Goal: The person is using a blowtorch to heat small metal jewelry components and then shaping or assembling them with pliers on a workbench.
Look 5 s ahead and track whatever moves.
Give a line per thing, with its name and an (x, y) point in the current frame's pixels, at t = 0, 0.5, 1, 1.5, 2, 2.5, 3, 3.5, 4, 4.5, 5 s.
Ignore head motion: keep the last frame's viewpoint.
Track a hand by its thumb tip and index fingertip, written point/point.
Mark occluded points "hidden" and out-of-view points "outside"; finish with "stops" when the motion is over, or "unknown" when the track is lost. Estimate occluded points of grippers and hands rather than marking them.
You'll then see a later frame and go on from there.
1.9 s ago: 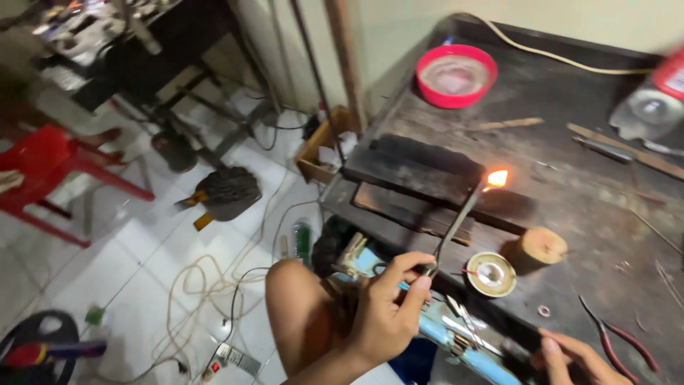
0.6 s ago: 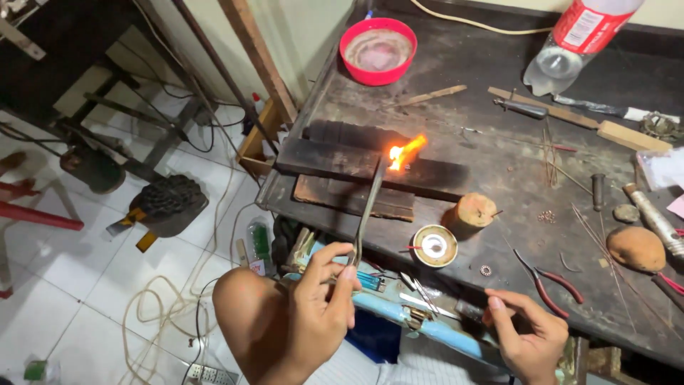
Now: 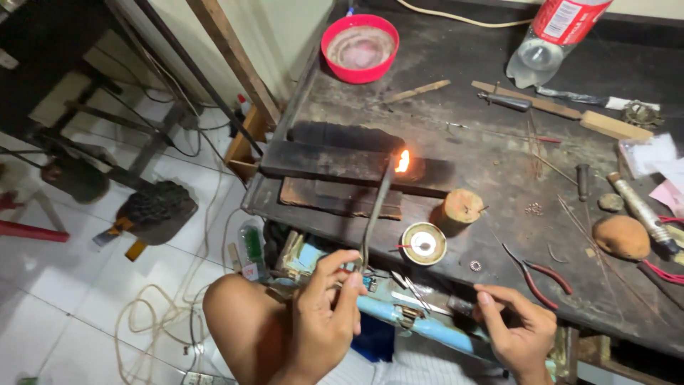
metal blowtorch: (366, 242) (356, 231) (345, 236) (349, 242) (346, 234) (364, 239) (346, 236) (357, 236) (364, 243) (348, 218) (341, 213)
left hand: (358, 284)/(356, 257) (350, 277)/(347, 249) (339, 278)/(335, 249) (343, 284)/(337, 254) (340, 277)/(335, 247) (354, 283)/(354, 257) (340, 279)/(337, 250) (350, 278)/(347, 250) (354, 286)/(352, 257) (338, 257)/(336, 225) (332, 254)/(328, 224)

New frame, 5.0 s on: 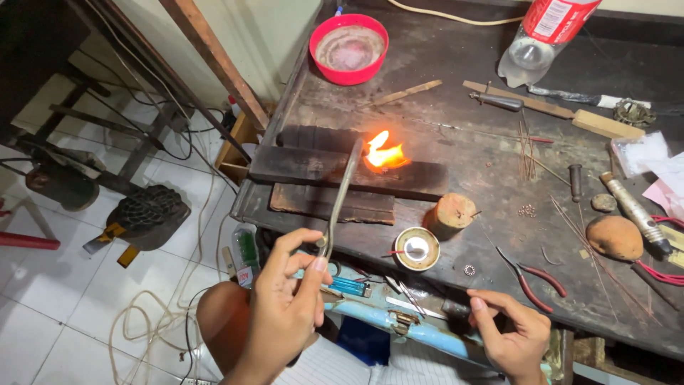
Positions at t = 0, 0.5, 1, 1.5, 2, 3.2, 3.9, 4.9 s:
metal blowtorch: (331, 225) (357, 240) (359, 247) (348, 241) (330, 242) (308, 244) (316, 243) (318, 240)
left hand: (322, 267)/(319, 236) (348, 291)/(344, 258) (350, 295)/(347, 265) (340, 289)/(335, 257) (324, 289)/(317, 257) (303, 288)/(293, 257) (312, 284)/(301, 253) (314, 280)/(304, 252)

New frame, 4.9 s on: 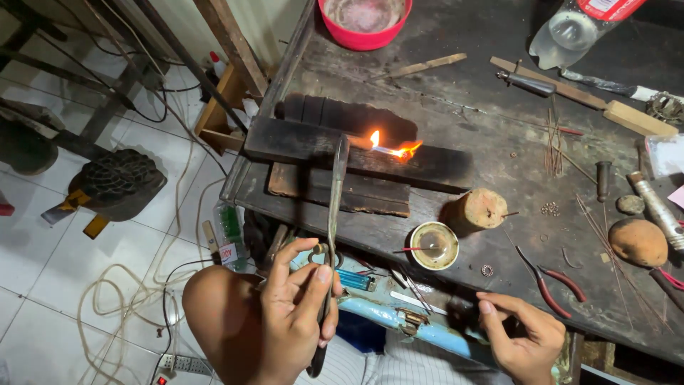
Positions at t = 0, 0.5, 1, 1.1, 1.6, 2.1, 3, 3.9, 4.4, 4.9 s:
metal blowtorch: (331, 230) (304, 225) (324, 225) (325, 223) (331, 225) (297, 216) (343, 224) (423, 263) (414, 258) (412, 255)
left hand: (325, 275)/(314, 242) (295, 269)/(281, 237) (314, 265)/(305, 232) (316, 265)/(307, 232) (320, 266)/(312, 233) (293, 272)/(274, 239) (334, 269)/(324, 235) (398, 312)/(408, 288) (387, 315)/(414, 287) (387, 312)/(409, 281)

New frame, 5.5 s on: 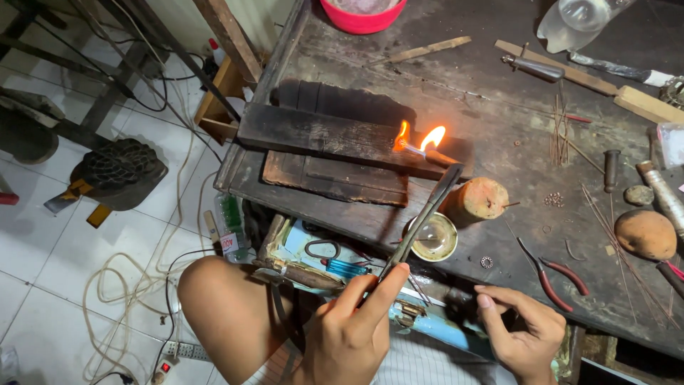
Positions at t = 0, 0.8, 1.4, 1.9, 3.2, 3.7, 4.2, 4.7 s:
metal tweezers: (419, 296) (419, 296) (419, 296) (419, 296) (419, 296) (419, 296) (419, 296) (455, 348)
light blue tool drawer: (408, 299) (408, 299) (408, 299) (408, 299) (408, 299) (413, 296) (431, 323) (444, 334)
left hand: (380, 304)/(405, 271) (383, 304)/(407, 275) (378, 303)/(403, 269) (218, 234)/(188, 215) (243, 145)/(244, 135) (211, 226)/(203, 217) (427, 354)/(429, 327) (466, 374)/(476, 343)
right hand: (484, 299)/(484, 290) (485, 299)/(484, 291) (485, 299)/(487, 290) (488, 301)/(488, 290) (481, 302)/(481, 299) (464, 320)/(464, 299) (456, 323)/(458, 325) (483, 368)/(479, 362)

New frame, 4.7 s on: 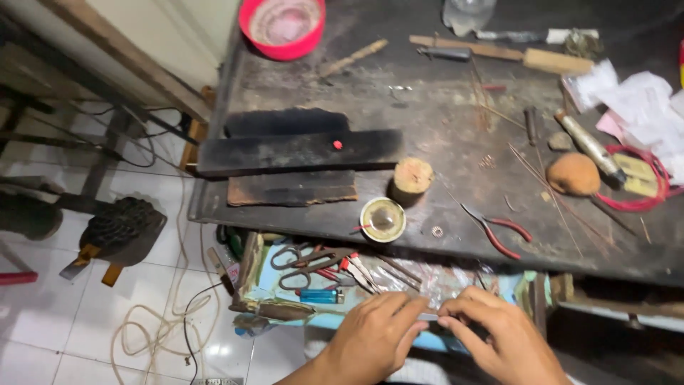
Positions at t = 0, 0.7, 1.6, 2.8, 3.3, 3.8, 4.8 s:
small beaded metal jewelry piece: (337, 144) (337, 144) (347, 141) (386, 159) (404, 188) (408, 196) (409, 175)
metal tweezers: (430, 317) (310, 144) (311, 142) (416, 220) (448, 233) (453, 242) (369, 194)
light blue tool drawer: (390, 295) (399, 264) stops
left hand: (423, 328)/(427, 300) (303, 148)/(314, 134) (312, 143)/(319, 134) (412, 215)/(412, 208) (447, 234)/(434, 240) (449, 242)/(436, 248) (373, 185)/(373, 186)
right hand: (448, 326)/(445, 321) (487, 304)/(490, 299) (482, 305)/(486, 302) unknown

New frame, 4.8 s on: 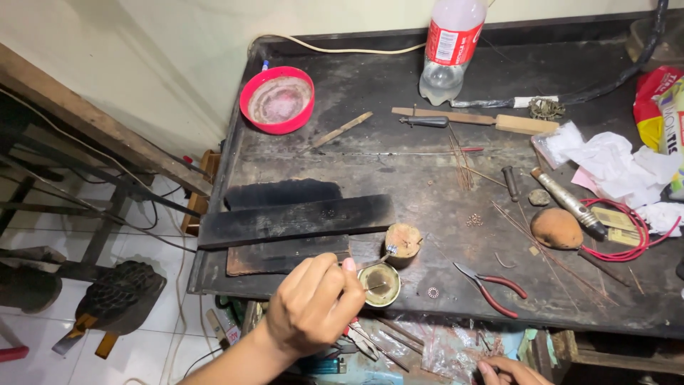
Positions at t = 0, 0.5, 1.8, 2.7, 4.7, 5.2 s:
small beaded metal jewelry piece: (391, 250) (411, 257) (428, 286) (430, 292) hidden hidden
metal tweezers: (353, 274) (364, 280) (378, 302) (386, 313) hidden hidden
left hand: (355, 270)/(354, 273) (366, 274)/(361, 296) (370, 292)/(367, 317) (380, 305)/(376, 325) (255, 89)/(259, 94) (237, 99)/(237, 102)

